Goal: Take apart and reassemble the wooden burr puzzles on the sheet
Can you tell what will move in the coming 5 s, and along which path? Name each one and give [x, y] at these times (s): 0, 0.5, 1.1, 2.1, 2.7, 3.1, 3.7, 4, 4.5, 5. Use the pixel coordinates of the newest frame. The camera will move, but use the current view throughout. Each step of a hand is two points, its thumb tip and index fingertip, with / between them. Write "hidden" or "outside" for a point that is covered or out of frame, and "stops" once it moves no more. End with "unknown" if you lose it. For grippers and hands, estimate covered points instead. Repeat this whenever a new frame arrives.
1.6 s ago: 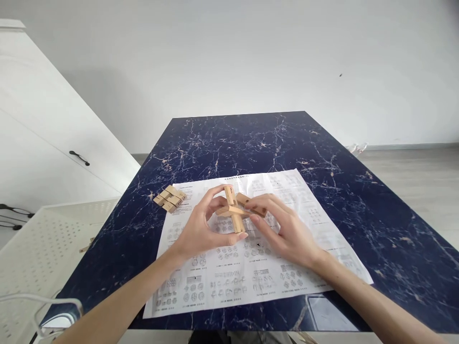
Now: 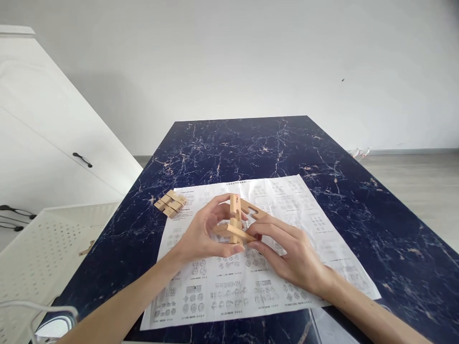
flat wooden puzzle piece with T-shaped notch: [252, 210] [252, 210] [252, 210] [252, 210] [252, 210] [252, 210] [252, 210] [253, 220] [179, 252] [163, 234]
flat wooden puzzle piece with closed slot: [237, 231] [239, 232] [236, 234] [230, 239] [226, 247] [263, 212] [247, 221] [251, 225] [179, 256] [159, 240]
flat notched wooden puzzle piece: [236, 213] [236, 214] [236, 214] [226, 218] [224, 222] [219, 217] [235, 229] [245, 231] [174, 266] [151, 253]
left hand: [244, 254]/[242, 198] [243, 254]/[242, 198] [242, 251]/[239, 196] [225, 200]/[241, 205] [222, 199]/[239, 206] [221, 198]/[227, 194] [231, 212]/[232, 202] [266, 235]/[256, 210] [189, 261]/[180, 238] [172, 250]/[147, 220]
right hand: [251, 241]/[247, 240] [252, 243]/[246, 241] [252, 245]/[245, 242] [246, 247]/[244, 246] [241, 259]/[232, 257] [279, 226]/[273, 223] [263, 216]/[255, 214] [279, 235]/[270, 225] [286, 245]/[277, 238] [298, 260]/[287, 248]

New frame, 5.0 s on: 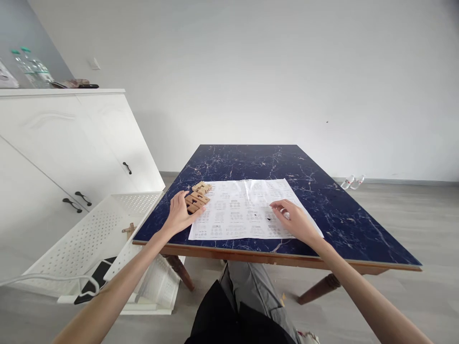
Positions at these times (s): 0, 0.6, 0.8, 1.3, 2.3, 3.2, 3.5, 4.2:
left hand: [203, 208]/[189, 191] [194, 214]/[180, 196] stops
right hand: [273, 208]/[269, 207] [279, 216]/[276, 219] [279, 217]/[276, 220] stops

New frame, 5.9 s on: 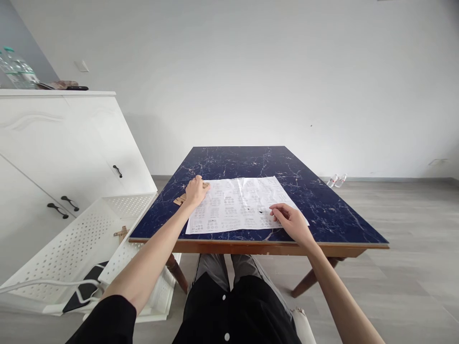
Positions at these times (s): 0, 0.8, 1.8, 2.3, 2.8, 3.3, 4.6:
light wooden block burr puzzle: [203, 185] [233, 214] [231, 214] [232, 215] [222, 202] [214, 207] [238, 208]
left hand: [210, 184]/[206, 179] [242, 224]/[238, 202] [235, 224]/[227, 202] [236, 225]/[228, 203] [225, 207]/[220, 194] [205, 196]/[222, 214] [232, 210]/[235, 201]
right hand: [272, 209]/[270, 211] [272, 209]/[270, 212] [242, 216]/[241, 213] [239, 220]/[239, 217] [243, 214]/[245, 210] [262, 197]/[250, 194] [248, 213]/[239, 208]

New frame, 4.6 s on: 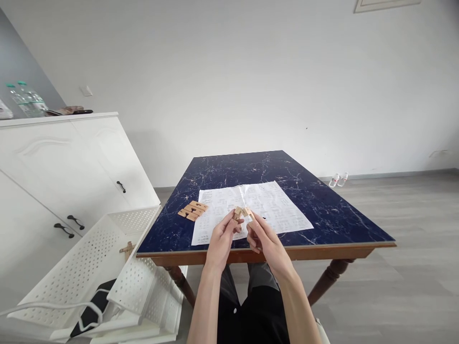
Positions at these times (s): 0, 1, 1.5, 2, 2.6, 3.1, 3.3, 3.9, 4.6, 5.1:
light wooden block burr puzzle: [242, 215] [242, 219] [244, 222] [244, 225] [240, 223] [239, 227] [237, 226] [241, 226] stops
left hand: [236, 217]/[239, 209] [248, 226]/[244, 209] [249, 229]/[246, 210] [246, 225]/[248, 215] [239, 217]/[241, 213] [244, 220]/[241, 217] [241, 219]/[239, 216] [243, 221]/[239, 215] [251, 229]/[245, 215] [249, 230]/[242, 215]
right hand: [252, 219]/[243, 215] [252, 219]/[249, 224] [254, 216]/[251, 223] [255, 216]/[251, 225] [244, 223]/[241, 218] [248, 219]/[243, 224] [245, 222]/[241, 224] [249, 218]/[243, 224] [254, 218]/[251, 227] [250, 217]/[249, 224]

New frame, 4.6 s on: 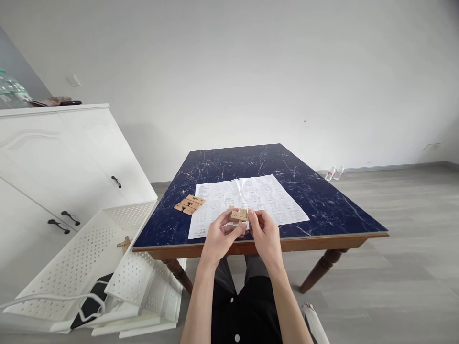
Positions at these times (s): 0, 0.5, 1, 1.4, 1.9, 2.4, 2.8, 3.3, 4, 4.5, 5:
light wooden block burr puzzle: [240, 216] [238, 217] [238, 219] [240, 223] [237, 224] [234, 220] [211, 212] [214, 213] [233, 219] [236, 222] [235, 223]
light notched wooden block: hidden hidden hidden [231, 212] [231, 212] [231, 212] [231, 212] [235, 212] [243, 218] [242, 221] [241, 223]
left hand: [247, 223]/[241, 209] [245, 223]/[238, 209] [246, 227]/[240, 210] [250, 237]/[245, 215] [251, 238]/[243, 213] [244, 232]/[235, 211] [224, 219]/[210, 206] [228, 222]/[214, 204] [243, 230]/[234, 206] [243, 233]/[240, 208] [243, 234]/[238, 207]
right hand: [250, 211]/[247, 220] [247, 210]/[245, 218] [248, 211]/[247, 223] [248, 211]/[250, 225] [246, 214]/[248, 224] [249, 211]/[244, 219] [238, 215]/[241, 214] [240, 218]/[238, 214] [247, 223]/[245, 218] stops

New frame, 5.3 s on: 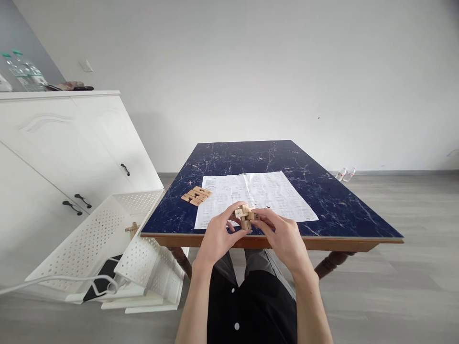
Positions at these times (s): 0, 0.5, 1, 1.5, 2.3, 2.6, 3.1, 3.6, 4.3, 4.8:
flat wooden puzzle piece with T-shaped notch: [202, 191] [202, 191] [202, 191] [202, 191] [202, 191] [202, 191] [202, 191] [203, 191] [228, 187] [246, 203]
flat wooden puzzle piece with closed slot: [196, 196] [196, 196] [196, 196] [196, 196] [196, 196] [196, 196] [200, 196] [201, 195] [224, 190] [239, 204]
flat notched wooden puzzle piece: [191, 200] [191, 200] [191, 200] [191, 200] [191, 200] [191, 200] [198, 200] hidden hidden [232, 207]
light wooden block burr puzzle: [245, 217] [242, 219] [241, 220] [235, 220] [242, 220] [251, 209] [288, 177] stops
light notched wooden block: [250, 216] [249, 219] [246, 221] [245, 217] [240, 220] [249, 209] [288, 177] stops
left hand: [250, 228]/[246, 202] [252, 235]/[248, 208] [250, 235]/[248, 209] [245, 240]/[240, 207] [250, 236]/[244, 205] [242, 227]/[233, 199] [210, 201]/[192, 185] [209, 195]/[196, 184] [234, 194]/[225, 183] [249, 218]/[242, 192]
right hand: [256, 220]/[249, 214] [254, 223]/[249, 218] [249, 224]/[244, 218] [250, 218]/[249, 223] [248, 213]/[258, 232] [260, 201]/[263, 221] [286, 179]/[288, 179] [259, 202]/[268, 213] [258, 203]/[266, 214] [257, 203]/[264, 213]

